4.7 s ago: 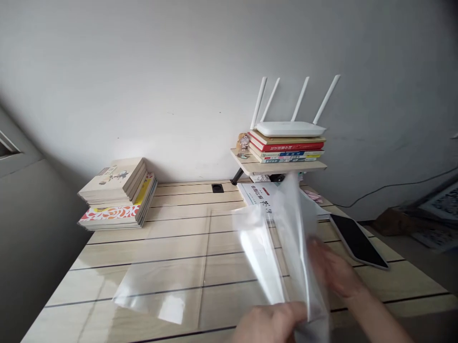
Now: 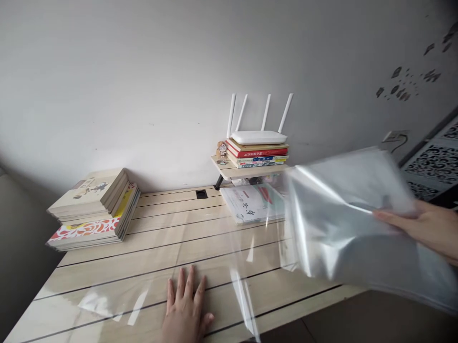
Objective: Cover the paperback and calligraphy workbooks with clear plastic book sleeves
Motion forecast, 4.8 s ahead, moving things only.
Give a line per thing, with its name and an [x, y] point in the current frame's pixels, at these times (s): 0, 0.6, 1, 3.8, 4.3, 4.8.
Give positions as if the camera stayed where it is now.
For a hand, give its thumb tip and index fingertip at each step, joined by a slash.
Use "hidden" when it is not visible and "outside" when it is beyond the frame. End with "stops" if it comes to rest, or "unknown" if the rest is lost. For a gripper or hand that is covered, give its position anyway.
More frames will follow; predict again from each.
stack of clear plastic sleeves: hidden hidden [288, 272] [335, 237] [311, 225] [307, 222]
single clear plastic sleeve: [175, 267] [194, 248] stops
white and teal calligraphy workbook: [254, 201] [254, 201] [254, 201] [258, 206] [246, 210] [262, 217]
stack of calligraphy workbooks: [254, 211] [254, 211] [254, 211] [255, 218] [243, 222] [256, 227]
left hand: [202, 309]/[206, 278] [224, 254]/[230, 247] [223, 227]/[230, 217] [220, 202]/[227, 200] [221, 203]/[219, 203] [231, 206]/[229, 198]

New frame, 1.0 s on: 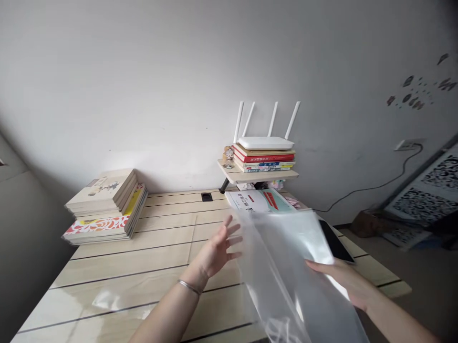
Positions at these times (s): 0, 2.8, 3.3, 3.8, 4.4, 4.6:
stack of clear plastic sleeves: [293, 276] [343, 245] [318, 232] [313, 229] [302, 221] [295, 222]
white and teal calligraphy workbook: [268, 201] [264, 210] [252, 213] [268, 221] [273, 214] [271, 213]
stack of calligraphy workbooks: [268, 208] [260, 221] [247, 225] [261, 232] [269, 223] [268, 222]
left hand: [229, 228]/[235, 219] [226, 204]/[232, 202] [226, 205]/[224, 205] [236, 209]/[234, 201] [245, 205]/[242, 199] [252, 216]/[243, 208]
right hand: [298, 261]/[301, 262] [358, 247]/[357, 250] [317, 219]/[317, 219] [314, 213]/[312, 211] [306, 211]/[305, 206] [301, 210]/[303, 202]

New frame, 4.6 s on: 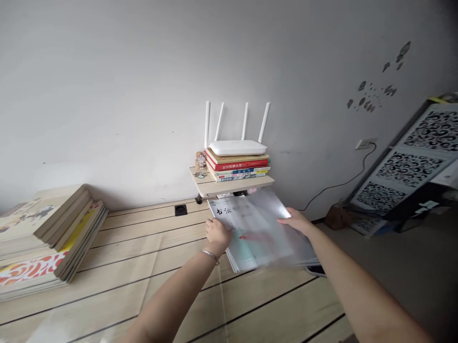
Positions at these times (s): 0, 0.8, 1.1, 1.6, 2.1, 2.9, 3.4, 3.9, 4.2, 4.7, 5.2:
single clear plastic sleeve: [154, 286] [154, 286] [154, 286] [154, 286] [136, 333] [139, 319] [136, 319] [136, 319] [139, 311] [144, 300] [149, 288]
white and teal calligraphy workbook: [245, 232] [214, 269] [193, 296] [170, 310] [225, 260] [202, 282] [203, 289] [199, 286] [195, 287] [205, 256] [209, 257]
right hand: [278, 219]/[280, 210] [260, 245]/[257, 236] [252, 250]/[250, 243] [202, 264]/[197, 260] [220, 233]/[218, 227] [202, 249]/[202, 246] [204, 255]/[207, 251] [208, 253]/[214, 253] [205, 250]/[210, 257] [209, 228]/[214, 232] [214, 231]/[216, 233]

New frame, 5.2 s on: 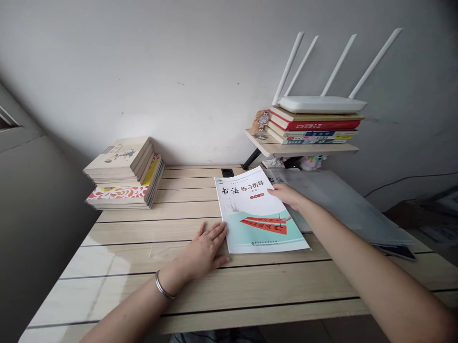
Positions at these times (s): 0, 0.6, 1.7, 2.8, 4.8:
white and teal calligraphy workbook: [256, 212] [260, 214] [258, 216] [258, 214] [226, 252]
left hand: [229, 263]/[230, 231] [228, 258]/[233, 234] [232, 258]/[232, 233] [231, 257]/[231, 232] [182, 219]/[200, 213]
right hand: [264, 192]/[266, 194] [269, 191]/[266, 194] [267, 190]/[267, 194] [265, 195]/[264, 197] [234, 301]/[225, 287]

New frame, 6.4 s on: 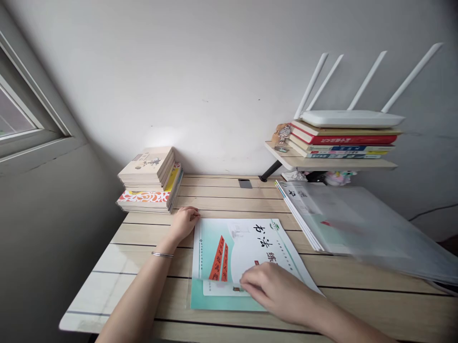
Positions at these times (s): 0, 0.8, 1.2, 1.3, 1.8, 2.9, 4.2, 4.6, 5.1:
single clear plastic sleeve: [233, 224] [244, 213] [244, 213] [244, 213] [244, 213] [244, 213] [237, 195] [237, 196] [235, 190]
white and teal calligraphy workbook: [243, 262] [250, 264] [252, 263] [251, 261] [254, 263] [249, 266] [250, 256] [250, 257] [245, 255]
left hand: [197, 216]/[200, 217] [207, 224]/[194, 225] [203, 217]/[190, 220] [203, 217]/[191, 220] [201, 221]/[192, 225] [206, 208]/[197, 217] [205, 206]/[201, 186] [204, 210]/[201, 191] [208, 206]/[205, 195]
right hand: [245, 281]/[247, 300] [266, 223]/[265, 229] [303, 224]/[301, 232] [300, 221]/[304, 232] [297, 217]/[297, 222] [240, 219]/[227, 212] [220, 229]/[212, 217] [211, 241]/[205, 225] [234, 215]/[230, 199]

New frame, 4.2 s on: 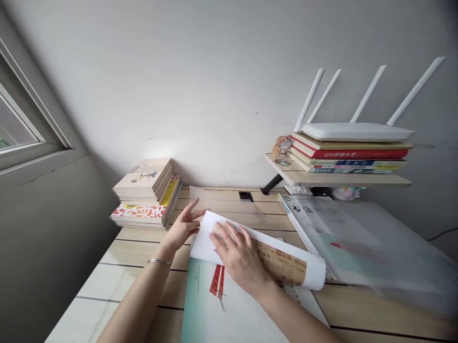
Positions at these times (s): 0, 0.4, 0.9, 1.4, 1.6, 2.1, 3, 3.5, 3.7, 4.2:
single clear plastic sleeve: [236, 212] [236, 213] [233, 207] [232, 211] [232, 209] [238, 209] [234, 202] stops
left hand: [202, 225]/[198, 201] [200, 229]/[198, 206] [203, 225]/[202, 212] [202, 227]/[197, 207] [203, 227]/[198, 207] [205, 225]/[202, 216] [200, 220]/[197, 229] stops
right hand: [217, 250]/[208, 237] [207, 265]/[200, 246] [231, 236]/[227, 218] [277, 219]/[275, 212] [280, 218]/[279, 207] [291, 222]/[290, 214] [284, 223]/[285, 210] [286, 221]/[285, 221] [285, 223]/[285, 223] [287, 221]/[289, 226]

